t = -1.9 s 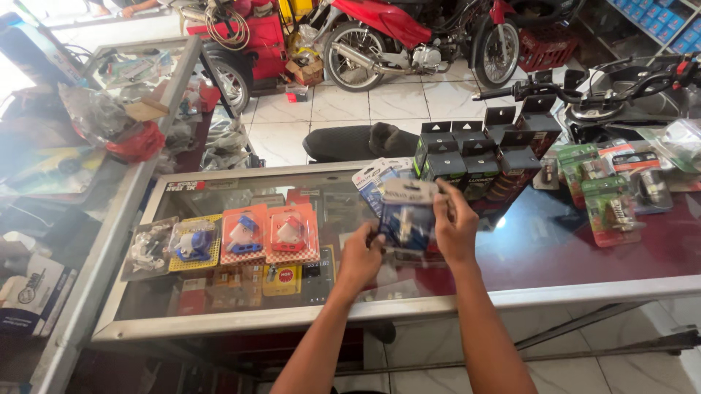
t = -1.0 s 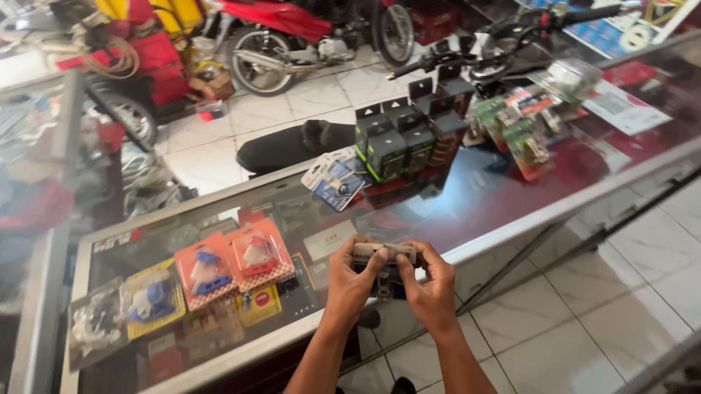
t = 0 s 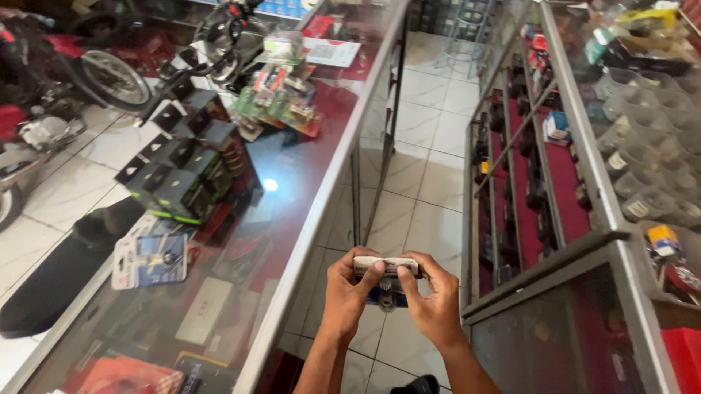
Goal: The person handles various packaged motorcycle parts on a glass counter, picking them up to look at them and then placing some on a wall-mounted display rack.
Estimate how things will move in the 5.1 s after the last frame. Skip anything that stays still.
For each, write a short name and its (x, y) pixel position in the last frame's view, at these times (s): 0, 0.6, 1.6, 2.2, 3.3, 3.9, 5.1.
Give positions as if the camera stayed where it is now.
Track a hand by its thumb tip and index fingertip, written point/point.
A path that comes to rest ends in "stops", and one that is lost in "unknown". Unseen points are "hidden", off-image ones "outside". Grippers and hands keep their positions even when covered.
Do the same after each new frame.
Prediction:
Neolux LED bulb blister pack: (386, 282) (507, 241) outside outside outside outside outside
left hand: (381, 265)/(382, 269) (487, 227)/(491, 230) outside outside outside outside outside
right hand: (399, 270)/(402, 259) (507, 237)/(507, 229) outside outside outside outside outside

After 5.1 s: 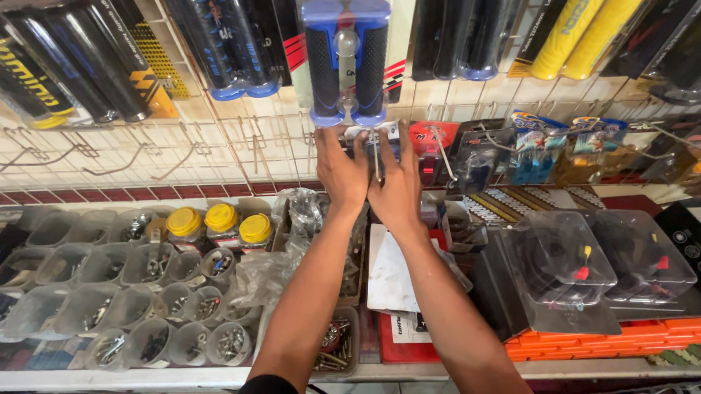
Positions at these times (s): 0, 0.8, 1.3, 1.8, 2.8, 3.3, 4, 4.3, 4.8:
left hand: (363, 134)/(337, 121) (370, 144)/(344, 126) (370, 225)/(356, 189) (369, 276)/(353, 241) outside outside unknown
right hand: (373, 170)/(382, 130) (382, 184)/(388, 145) (385, 239)/(374, 201) (387, 285)/(363, 252) outside outside unknown

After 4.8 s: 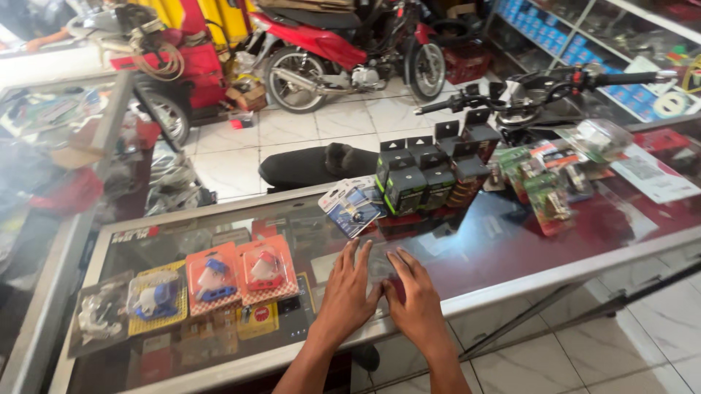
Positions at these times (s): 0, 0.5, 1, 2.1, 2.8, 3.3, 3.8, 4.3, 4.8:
Neolux LED bulb blister pack: (348, 210) (341, 208) (338, 210) (343, 218) (351, 233) (381, 248) (374, 284) (445, 369) outside
left hand: (380, 286)/(365, 242) (346, 228)/(313, 212) (323, 225)/(310, 215) (329, 224)/(331, 220) (334, 226)/(339, 222) (350, 290)/(356, 276) (354, 327)/(360, 322) outside outside
right hand: (386, 283)/(391, 253) (347, 225)/(345, 200) (341, 227)/(343, 199) (355, 214)/(367, 186) (367, 221)/(372, 204) (400, 224)/(402, 212) (394, 262)/(395, 248) (463, 375)/(479, 346) outside

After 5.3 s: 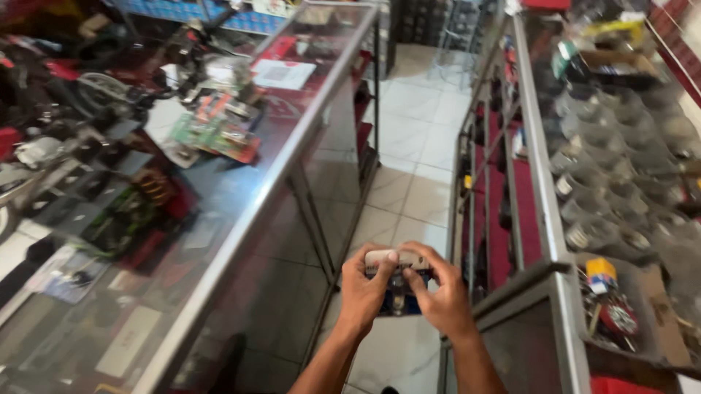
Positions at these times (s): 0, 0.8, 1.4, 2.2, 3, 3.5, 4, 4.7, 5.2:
Neolux LED bulb blister pack: (396, 283) (525, 281) (576, 287) (631, 330) outside outside outside outside outside
left hand: (396, 252)/(395, 257) (518, 270)/(519, 275) (584, 266)/(594, 270) (672, 302)/(678, 306) outside outside outside outside outside
right hand: (405, 270)/(403, 246) (560, 261)/(582, 241) (624, 266)/(656, 265) (677, 322)/outside outside outside outside outside outside

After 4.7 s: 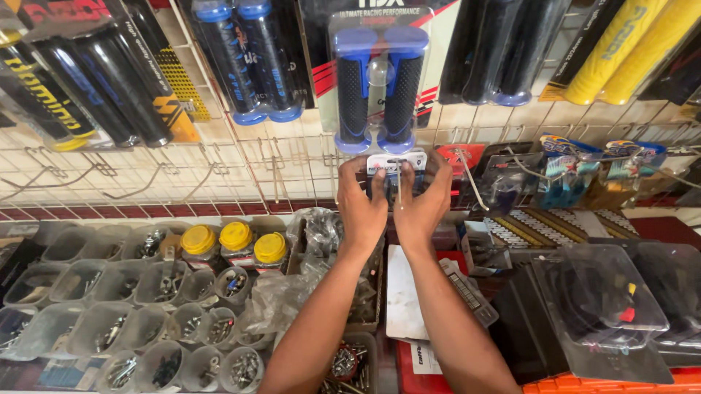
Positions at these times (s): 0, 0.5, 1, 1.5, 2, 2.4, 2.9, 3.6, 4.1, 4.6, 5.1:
left hand: (381, 171)/(365, 161) (381, 186)/(356, 162) (374, 243)/(356, 209) (350, 308)/(337, 265) outside/(299, 359) outside outside unknown
right hand: (405, 163)/(432, 150) (401, 185)/(434, 164) (387, 248)/(388, 220) (360, 304)/(351, 270) (330, 388)/(309, 349) outside outside unknown

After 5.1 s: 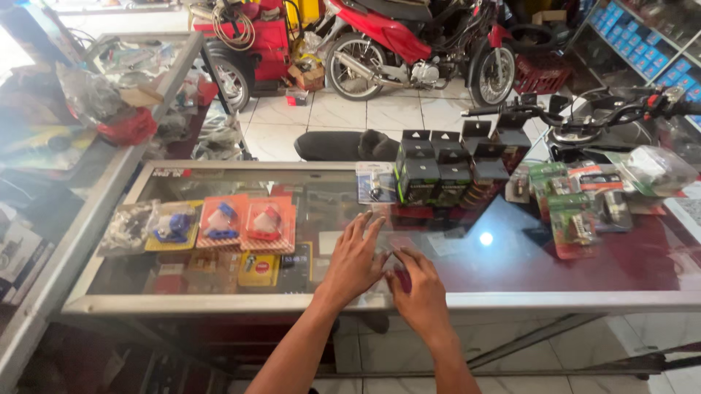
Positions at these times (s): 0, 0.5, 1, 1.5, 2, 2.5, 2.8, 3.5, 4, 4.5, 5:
Neolux LED bulb blister pack: (376, 183) (376, 183) (376, 180) (372, 182) (364, 178) (366, 190) (365, 188) (399, 259) (476, 345) outside outside
left hand: (386, 255)/(380, 217) (370, 205)/(359, 189) (357, 185)/(348, 181) (360, 186)/(351, 183) (349, 187)/(351, 182) (355, 175)/(355, 179) (356, 180)/(356, 172) (384, 259)/(387, 264) (468, 343)/(469, 356) outside outside
right hand: (389, 275)/(397, 250) (370, 227)/(372, 201) (364, 204)/(367, 189) (365, 202)/(371, 192) (374, 194)/(386, 172) (379, 192)/(386, 183) (378, 190)/(384, 182) (410, 264)/(409, 255) (500, 356)/(498, 350) outside outside

